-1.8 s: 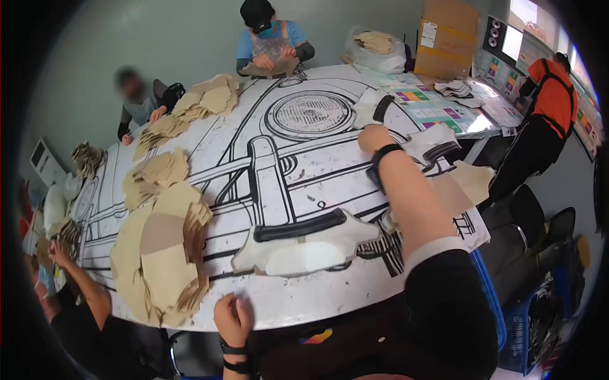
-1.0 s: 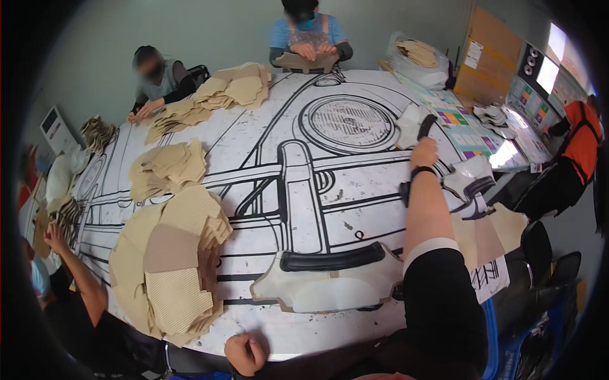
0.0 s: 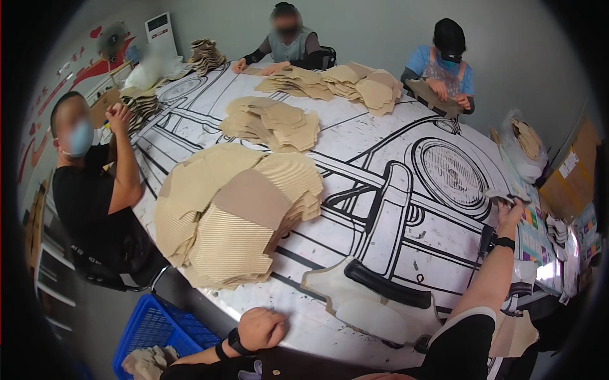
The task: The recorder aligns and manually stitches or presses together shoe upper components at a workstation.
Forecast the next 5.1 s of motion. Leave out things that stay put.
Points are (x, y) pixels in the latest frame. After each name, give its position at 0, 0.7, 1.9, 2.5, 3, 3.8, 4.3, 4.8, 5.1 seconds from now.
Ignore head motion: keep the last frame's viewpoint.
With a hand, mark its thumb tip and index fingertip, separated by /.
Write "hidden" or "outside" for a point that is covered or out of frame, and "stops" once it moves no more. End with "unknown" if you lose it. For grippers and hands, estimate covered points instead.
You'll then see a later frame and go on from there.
white shoe lining with black padded collar: (503, 198) (358, 321) hidden (301, 90) hidden hidden hidden hidden hidden
white shoe lining with black padded collar: (522, 275) (522, 275) (522, 275) (517, 278) (517, 279) (526, 191) (159, 145) (126, 245) (126, 245)
left hand: (281, 321)/(284, 317) (302, 301)/(330, 201) (227, 189)/(250, 172) (232, 330)/(240, 322) (258, 330)/(267, 325) (232, 333)/(243, 329) (205, 339)/(215, 337) (251, 330)/(257, 324) (250, 269)/(247, 240)
right hand: (514, 196)/(513, 193) (444, 286)/(445, 271) (549, 298)/(550, 279) (523, 284)/(524, 289) (512, 274)/(526, 252) (550, 186)/(544, 179) (225, 70)/(244, 87) (385, 308)/(383, 284) (437, 379)/(442, 370)

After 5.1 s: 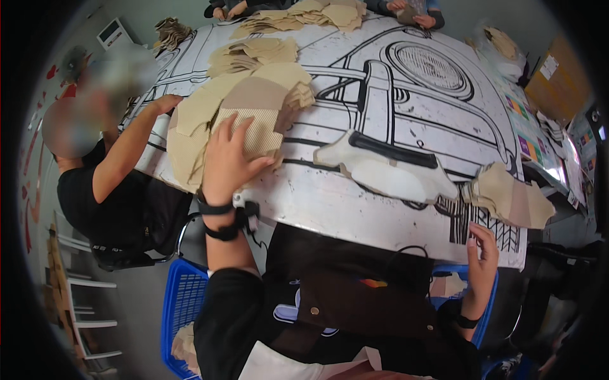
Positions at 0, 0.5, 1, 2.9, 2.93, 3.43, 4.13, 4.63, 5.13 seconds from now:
white shoe lining with black padded collar: (388, 169) (388, 169) (388, 169) (390, 161) (390, 160) (363, 186) (372, 209) (378, 211) hidden
beige mesh shoe upper with taupe panel: (255, 95) (236, 73) (377, 252) (545, 268) (543, 270) (498, 246) (466, 239) (467, 238) (424, 213)
left hand: (263, 159)/(256, 129) (195, 97)/(192, 94) (399, 305)/(426, 287) (331, 157)/(335, 144) (332, 157)/(334, 147) (305, 204)/(313, 203) (322, 224)/(318, 227) (358, 301)/(377, 272) (381, 252)/(379, 217)
right hand: (471, 240)/(472, 229) (459, 257)/(457, 250) (416, 295)/(419, 257) (537, 283)/(542, 270) (536, 284)/(541, 271) (498, 277)/(492, 257) (457, 272)/(436, 246) (456, 247)/(439, 227) (427, 247)/(426, 235)

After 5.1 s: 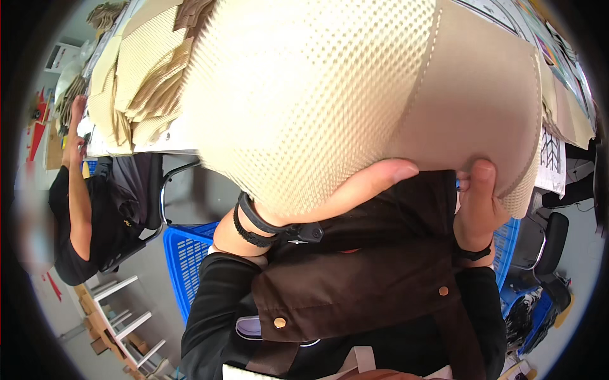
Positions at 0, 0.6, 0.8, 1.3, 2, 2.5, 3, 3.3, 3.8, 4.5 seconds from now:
beige mesh shoe upper with taupe panel: (457, 100) (419, 100) (410, 95) (405, 97) (402, 95) (401, 95) stops
left hand: (393, 177)/(377, 105) (372, 140)/(365, 111) (363, 134)/(353, 114) (359, 127)/(351, 109) (357, 121)/(351, 109) (358, 119)/(351, 106) (357, 118)/(352, 112) (357, 118)/(352, 106) (357, 120)/(352, 112) (353, 134)/(348, 119)
right hand: (476, 162)/(465, 140) (442, 135)/(454, 104) (434, 128)/(446, 102) (428, 123)/(442, 104) (424, 123)/(437, 106) (423, 122)/(435, 109) (419, 124)/(433, 111) (422, 121)/(436, 109) (420, 123)/(433, 116) (417, 125)/(431, 117)

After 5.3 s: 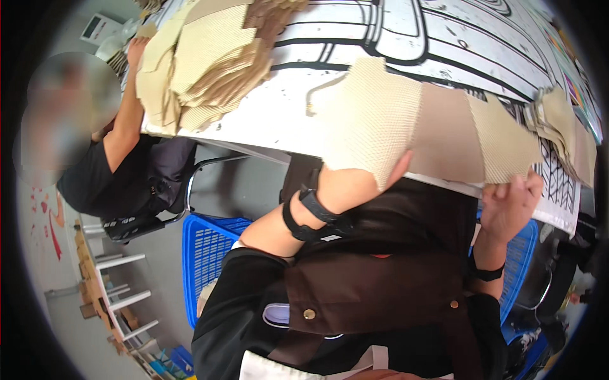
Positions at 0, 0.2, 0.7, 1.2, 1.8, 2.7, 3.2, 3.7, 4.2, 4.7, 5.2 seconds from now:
white shoe lining with black padded collar: (328, 100) (328, 100) (328, 100) (328, 100) (328, 100) (328, 100) (328, 100) (328, 100) (328, 100) (411, 87) (441, 265)
beige mesh shoe upper with taupe panel: (445, 133) (448, 136) (439, 129) (449, 132) (425, 116) (441, 131) (443, 130) (443, 131) (442, 129) (444, 130) (427, 235)
left hand: (407, 153)/(403, 130) (408, 159)/(411, 134) (402, 155)/(403, 126) (413, 159)/(413, 143) (370, 136)/(368, 115) (378, 132)/(373, 128) (372, 146)/(364, 137) (364, 141)/(366, 132) (361, 137)/(359, 120) (367, 180)/(341, 114) (372, 253)/(375, 267)
right hand: (512, 175)/(516, 170) (541, 200)/(531, 194) (428, 193)/(421, 176) (427, 180)/(424, 165) (400, 175)/(404, 166) (417, 175)/(419, 163) (415, 180)/(415, 164) (410, 186)/(404, 162) (406, 187)/(401, 165) (419, 182)/(411, 154) (459, 252)/(464, 243)

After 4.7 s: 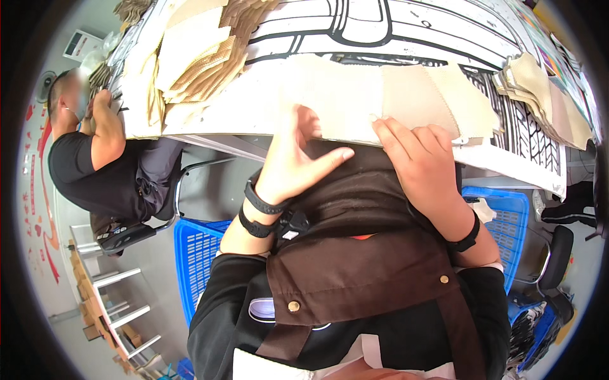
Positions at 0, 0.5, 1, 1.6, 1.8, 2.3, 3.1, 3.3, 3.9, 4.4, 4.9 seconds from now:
white shoe lining with black padded collar: (376, 63) (415, 198) (406, 297) (395, 276) (387, 271) (377, 262) (413, 255) (407, 281) (445, 286) (420, 309) (413, 299)
beige mesh shoe upper with taupe panel: (412, 98) (397, 174) (390, 237) (399, 244) (387, 242) (374, 237) (404, 238) (388, 252) (401, 241) (426, 221) (434, 208)
left hand: (344, 153)/(313, 93) (347, 201)/(340, 189) (370, 275)/(358, 267) (374, 257)/(347, 261) (372, 257)/(389, 220) (296, 251)/(296, 241) (361, 251)/(373, 231) (343, 257)/(363, 238) (387, 261)/(400, 257) (366, 297)/(375, 297) (357, 316)/(365, 319)
right hand: (395, 151)/(383, 124) (439, 201)/(438, 182) (410, 276)/(410, 238) (405, 260)/(411, 232) (403, 258)/(419, 245) (434, 231)/(441, 216) (464, 247)/(467, 217) (465, 261)/(460, 252) (429, 263)/(429, 256) (449, 185)/(446, 194) (485, 138)/(465, 152)

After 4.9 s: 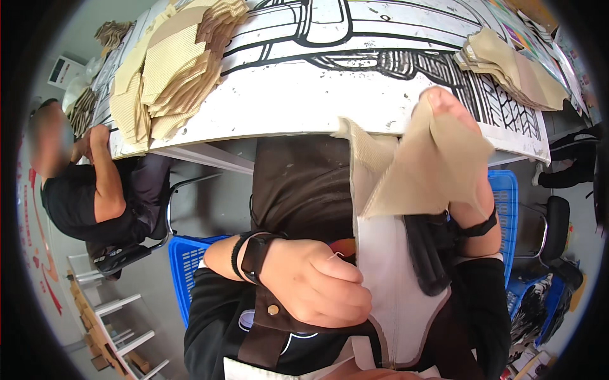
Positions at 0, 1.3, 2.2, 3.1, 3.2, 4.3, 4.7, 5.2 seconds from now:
white shoe lining with black padded collar: (395, 261) (426, 268) (421, 270) (420, 266) (421, 267) (424, 264) (429, 268) (426, 261)
beige mesh shoe upper with taupe panel: (404, 176) (377, 229) (376, 235) (405, 250) (407, 252) (425, 243) (421, 238) (428, 223)
left hand: (349, 299)/(358, 301) (345, 246)/(373, 260) (346, 255)/(377, 266) (360, 259)/(371, 233) (362, 260)/(374, 231) (383, 273)/(391, 245) (376, 270)/(386, 246) (378, 273)/(384, 245)
right hand: (441, 101)/(425, 118) (442, 222)/(440, 204) (416, 221)/(418, 216) (429, 257)/(433, 247) (432, 257)/(436, 247) (475, 218)/(458, 206) (457, 177)/(448, 180) (476, 157)/(447, 152)

